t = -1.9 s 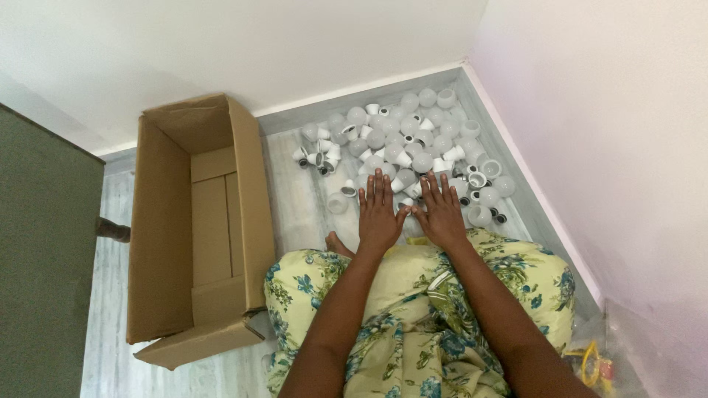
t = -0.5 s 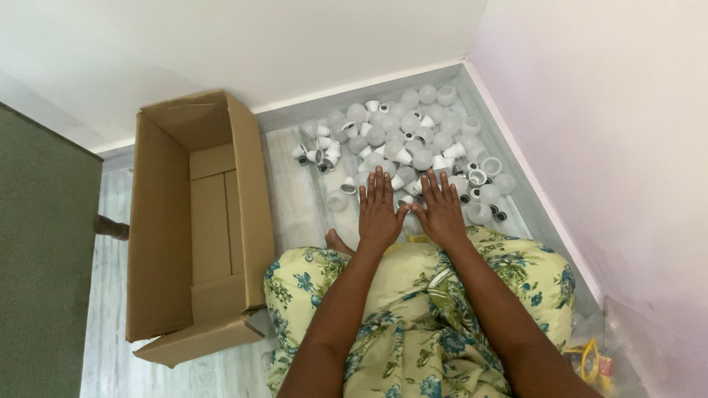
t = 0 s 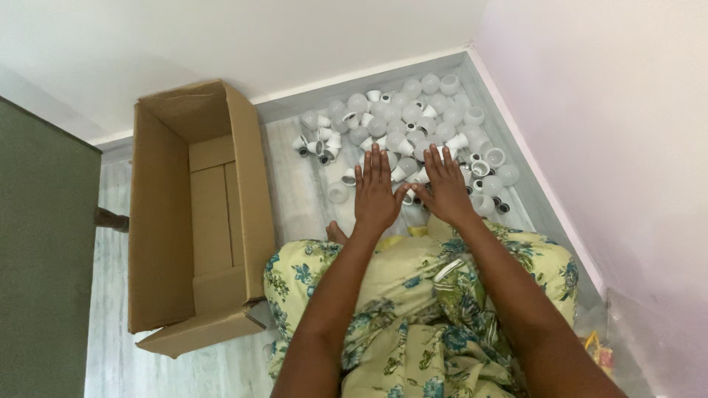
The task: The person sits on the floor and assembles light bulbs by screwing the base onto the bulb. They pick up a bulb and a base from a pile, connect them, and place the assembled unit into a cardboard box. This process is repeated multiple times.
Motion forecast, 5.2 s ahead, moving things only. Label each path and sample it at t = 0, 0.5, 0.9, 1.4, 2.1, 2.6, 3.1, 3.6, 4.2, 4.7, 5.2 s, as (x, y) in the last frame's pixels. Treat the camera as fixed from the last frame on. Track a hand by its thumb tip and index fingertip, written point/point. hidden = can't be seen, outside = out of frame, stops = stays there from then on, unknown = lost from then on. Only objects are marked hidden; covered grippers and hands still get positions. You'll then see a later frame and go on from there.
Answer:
white bulb with frosted globe: (399, 144) (399, 144) (400, 144) (400, 145) (398, 160) (395, 163) (405, 171) (407, 171) (400, 168) (395, 157) (369, 149)
left hand: (409, 184)/(381, 151) (384, 155)/(361, 129) (379, 156)/(357, 130) (383, 159)/(361, 132) (402, 157)/(397, 140) (398, 150)/(396, 144) (420, 165)/(416, 152) (422, 160)/(417, 151) (382, 144)/(396, 152) (380, 137)/(396, 144) (352, 135)/(371, 140)
right hand: (412, 186)/(428, 150) (415, 149)/(416, 125) (405, 155)/(409, 133) (405, 153)/(410, 137) (405, 160)/(398, 165) (398, 166)/(396, 168) (398, 191)/(405, 188) (403, 188)/(412, 186) (398, 178)/(403, 151) (415, 155)/(415, 154) (427, 193)/(423, 191)

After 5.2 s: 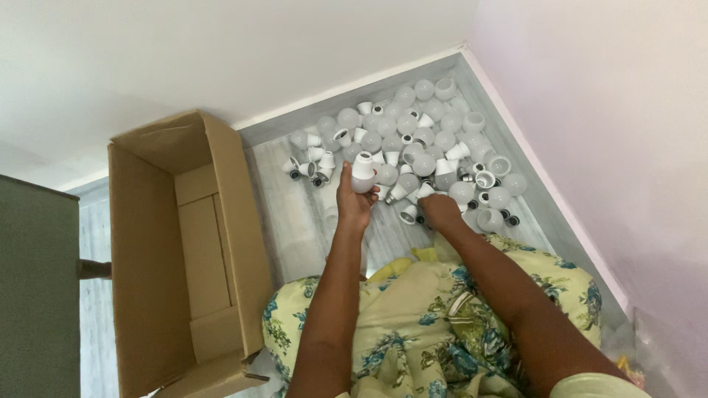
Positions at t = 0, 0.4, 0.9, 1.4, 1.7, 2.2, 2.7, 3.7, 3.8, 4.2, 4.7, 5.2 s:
white bulb with frosted globe: (363, 174) (366, 173) (365, 174) (379, 177) (387, 179) (393, 181) (392, 177) (391, 186) (391, 188) (390, 195) (392, 186) (392, 183)
metal bulb base cap: hidden hidden (426, 183) (431, 165) (433, 164) (423, 170) (421, 173) (417, 185) (416, 186) (412, 189) (419, 182) (418, 178)
left hand: (343, 164)/(364, 166) (347, 164)/(368, 166) (347, 164)/(367, 165) (363, 168)/(375, 162) (382, 175)/(382, 164) (396, 182)/(391, 165) (401, 185)/(390, 162) (398, 184)/(395, 170) (396, 183)/(396, 174) (393, 182)/(395, 184) (404, 188)/(395, 174) (405, 189)/(392, 170)
right hand: (428, 212)/(424, 209) (424, 210)/(419, 204) (424, 196)/(422, 184) (433, 175)/(440, 163) (431, 176)/(430, 156) (422, 178)/(427, 162) (417, 181)/(421, 165) (415, 191)/(416, 177) (414, 193)/(415, 181) (411, 199)/(409, 186) (414, 191)/(413, 176) (414, 186)/(415, 171)

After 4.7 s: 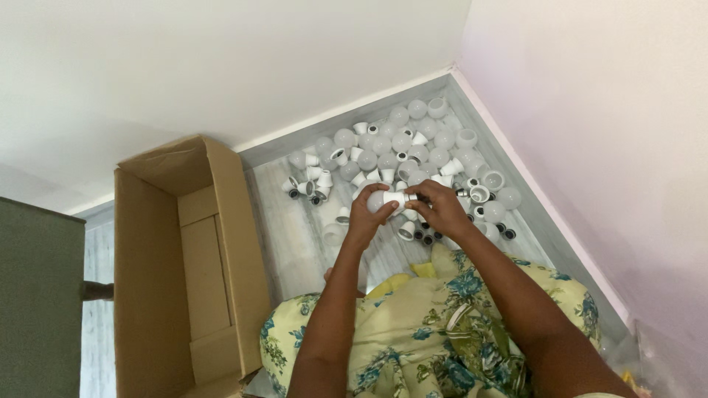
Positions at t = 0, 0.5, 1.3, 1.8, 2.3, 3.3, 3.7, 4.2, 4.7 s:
white bulb with frosted globe: (386, 202) (385, 200) (377, 214) (380, 205) (377, 201) (383, 201) (384, 198) stops
metal bulb base cap: (412, 198) (411, 194) (398, 212) (403, 203) (402, 197) (407, 199) (407, 198) (412, 194) (414, 194)
left hand: (397, 204)/(389, 191) (398, 205)/(385, 187) (382, 201)/(383, 203) (389, 202)/(383, 196) (385, 196)/(378, 190) (395, 207)/(384, 188) (367, 185)/(377, 182) (391, 203)/(380, 176) (393, 210)/(385, 180)
right hand: (406, 206)/(405, 192) (407, 202)/(407, 187) (400, 220)/(396, 207) (401, 213)/(401, 197) (400, 209)/(403, 192) (406, 199)/(402, 198) (403, 204)/(404, 188) (411, 194)/(407, 190) (413, 192)/(408, 191)

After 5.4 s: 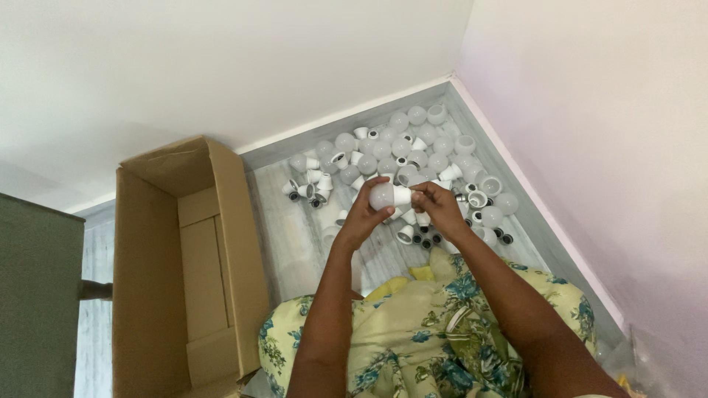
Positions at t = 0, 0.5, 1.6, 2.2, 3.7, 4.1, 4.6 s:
left hand: (392, 208)/(384, 181) (395, 212)/(388, 183) (382, 193)/(382, 185) (373, 189)/(383, 195) (372, 190)/(385, 200) (377, 193)/(386, 192) (372, 188)/(384, 188)
right hand: (414, 196)/(410, 192) (416, 194)/(412, 195) (412, 196)/(406, 195) (407, 209)/(405, 193) stops

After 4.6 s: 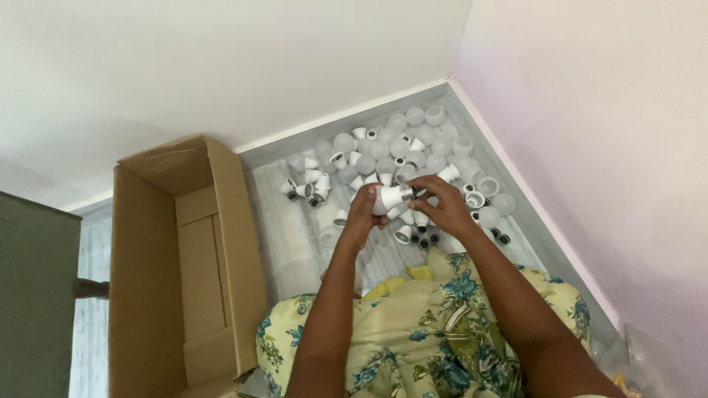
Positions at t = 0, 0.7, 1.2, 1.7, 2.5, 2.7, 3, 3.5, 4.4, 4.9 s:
white bulb with frosted globe: (388, 198) (390, 199) (383, 206) (375, 204) (365, 221) (367, 224) (370, 224) (371, 227) (373, 223) (377, 222)
metal bulb base cap: (408, 192) (414, 192) (383, 187) (369, 184) (359, 198) (361, 201) (364, 200) (365, 205) (367, 200) (371, 199)
left hand: (371, 187)/(384, 187) (392, 207)/(387, 187) (390, 198)/(389, 196) (375, 191)/(380, 190) (366, 207)/(371, 208) (368, 209)/(372, 210) (370, 210)/(374, 208) (371, 212)/(375, 212) (373, 210)/(375, 209) (377, 209)/(378, 205)
right hand: (411, 205)/(410, 184) (414, 200)/(413, 186) (419, 200)/(418, 190) (550, 296)/(544, 290) unknown

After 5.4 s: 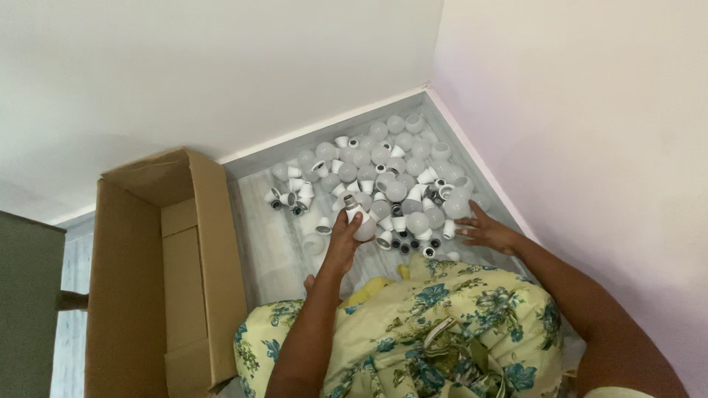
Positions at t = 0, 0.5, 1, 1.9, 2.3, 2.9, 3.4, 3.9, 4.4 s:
white bulb with frosted globe: (361, 222) (354, 218) (350, 215) (359, 222) (361, 226) (364, 242) (361, 234) stops
metal bulb base cap: (350, 201) (341, 196) (337, 195) (341, 205) (340, 215) (342, 222) hidden hidden hidden
left hand: (359, 213)/(359, 204) (352, 209)/(353, 200) (347, 207)/(348, 198) (349, 209)/(349, 199) (344, 207)/(351, 207) (352, 212)/(354, 227) (334, 207)/(346, 221) (333, 208)/(348, 219) (336, 208)/(352, 219)
right hand: (460, 231)/(470, 200) (514, 277)/(510, 273) (492, 255)/(476, 242) (403, 232)/(399, 215) (353, 242)/(362, 210) (360, 247)/(360, 222) (362, 243)/(363, 228) stops

